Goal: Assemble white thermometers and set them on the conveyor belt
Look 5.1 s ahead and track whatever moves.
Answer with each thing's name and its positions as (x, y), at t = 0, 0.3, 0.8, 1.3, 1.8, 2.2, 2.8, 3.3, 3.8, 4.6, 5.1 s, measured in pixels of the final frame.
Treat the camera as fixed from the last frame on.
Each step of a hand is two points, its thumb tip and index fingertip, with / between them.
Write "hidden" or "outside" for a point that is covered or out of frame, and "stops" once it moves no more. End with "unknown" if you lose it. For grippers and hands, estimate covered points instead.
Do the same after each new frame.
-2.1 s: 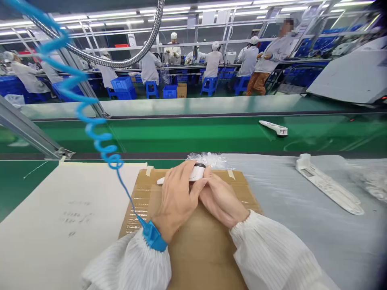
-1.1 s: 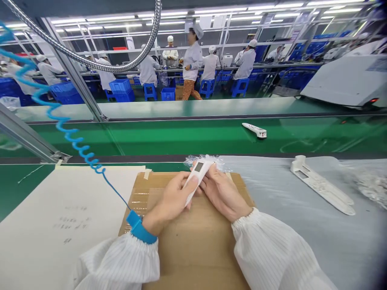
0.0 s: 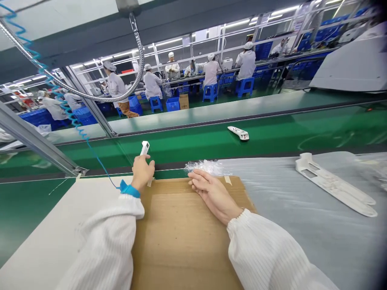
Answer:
white thermometer: (144, 151) (72, 160) stops
white thermometer body with circuit board: (239, 133) (239, 133) (239, 133) (239, 133) (189, 152) (177, 188) (161, 177) (170, 183) (160, 175) (168, 174) (153, 172)
white thermometer front cover: (334, 188) (334, 188) (334, 188) (334, 188) (334, 188) (334, 188) (334, 188) (334, 188) (334, 188) (334, 188) (314, 175)
left hand: (152, 162)/(150, 157) (173, 180)/(174, 176) (174, 181)/(175, 178) (174, 182)/(177, 179) (176, 180)/(177, 175) (192, 189)/(197, 186) (176, 179)/(177, 179) (183, 186)/(184, 183) (174, 176)/(175, 180) (176, 174)/(176, 184) (174, 170)/(178, 180)
right hand: (193, 179)/(193, 171) (191, 185)/(193, 171) (190, 184)/(193, 173) (224, 141)/(226, 138) (208, 138)/(207, 136) (206, 173)/(201, 166) (198, 172)/(197, 175) (199, 175)/(195, 182) (226, 170)/(223, 169) (318, 180)/(331, 179) (325, 184)/(331, 186)

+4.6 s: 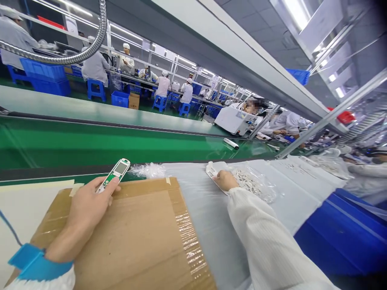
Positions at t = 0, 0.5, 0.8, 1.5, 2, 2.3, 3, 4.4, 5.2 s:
white thermometer body with circuit board: (114, 175) (112, 171) (114, 171) (118, 174) (117, 168) (135, 175) (136, 178) (132, 182) (126, 194)
white thermometer front cover: (215, 176) (212, 174) (215, 179) (127, 176) (128, 179) (131, 178) (133, 179) (129, 180) (123, 192)
left hand: (120, 176)/(116, 188) (119, 171)/(120, 183) (123, 174)/(122, 181) (130, 177)/(122, 177) (110, 172)/(117, 175) (132, 183)/(133, 176) (135, 185)/(130, 174) (122, 172)/(129, 199) (128, 172)/(138, 196)
right hand: (213, 177)/(217, 176) (215, 179)/(217, 180) (213, 181)/(217, 182) (127, 174)/(130, 167) (140, 176)/(138, 168) (139, 177)/(138, 171) (150, 166)/(139, 172) (152, 169)/(137, 165) (141, 177)/(137, 172)

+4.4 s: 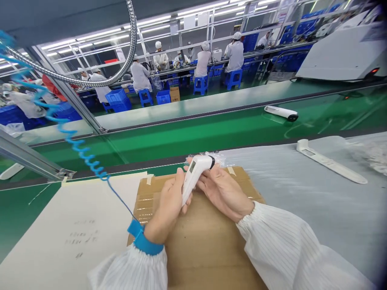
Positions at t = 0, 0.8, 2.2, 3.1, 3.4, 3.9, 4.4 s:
white thermometer body with circuit board: (193, 177) (191, 192) (137, 143) (118, 146) stops
white thermometer front cover: (190, 177) (188, 192) (136, 142) (118, 145) stops
left hand: (180, 165)/(193, 191) (186, 166)/(201, 190) (138, 152)/(136, 150) (171, 176)/(174, 176) stops
right hand: (212, 161)/(193, 158) (202, 171)/(195, 165) (199, 172)/(196, 164) (194, 183)/(193, 170) stops

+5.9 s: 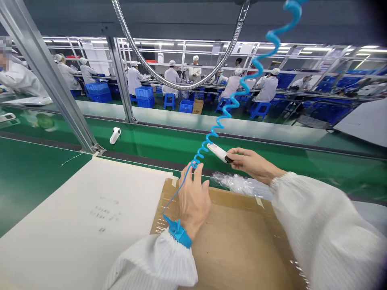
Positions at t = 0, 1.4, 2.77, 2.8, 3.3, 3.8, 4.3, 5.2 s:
white thermometer body with circuit board: (220, 153) (206, 175) (212, 181) (213, 181) (247, 188) (257, 198) (261, 199) (183, 144)
white thermometer front cover: hidden (351, 200) (242, 190) (243, 190) (257, 194) (264, 203) (272, 204) (183, 143)
left hand: (205, 182)/(205, 166) (209, 177)/(201, 175) (217, 182)/(210, 185) (216, 181)/(211, 185) (229, 195)/(229, 185) (240, 208)/(226, 201) (241, 199)/(235, 186) (171, 153)/(171, 148)
right hand: (225, 155)/(228, 158) (325, 194)/(324, 199) (237, 186)/(231, 173) (239, 187)/(231, 173) (239, 189)/(233, 177) (254, 179)/(246, 187) (234, 188)/(226, 190) (242, 183)/(233, 178)

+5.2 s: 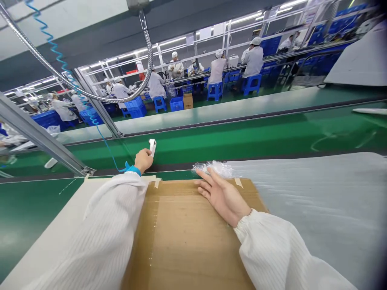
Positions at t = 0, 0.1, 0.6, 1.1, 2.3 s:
white thermometer body with circuit board: (152, 148) (150, 148) (137, 151) (137, 151) hidden
white thermometer front cover: (152, 147) (150, 147) (137, 150) (137, 150) hidden
left hand: (152, 158)/(152, 153) (153, 161)/(153, 155) (179, 181)/(179, 176) (183, 185)/(184, 181) (183, 182)/(180, 179)
right hand: (209, 169)/(205, 166) (213, 167)/(208, 164) (217, 167)/(218, 163) (207, 181)/(212, 167) (208, 184)/(213, 171)

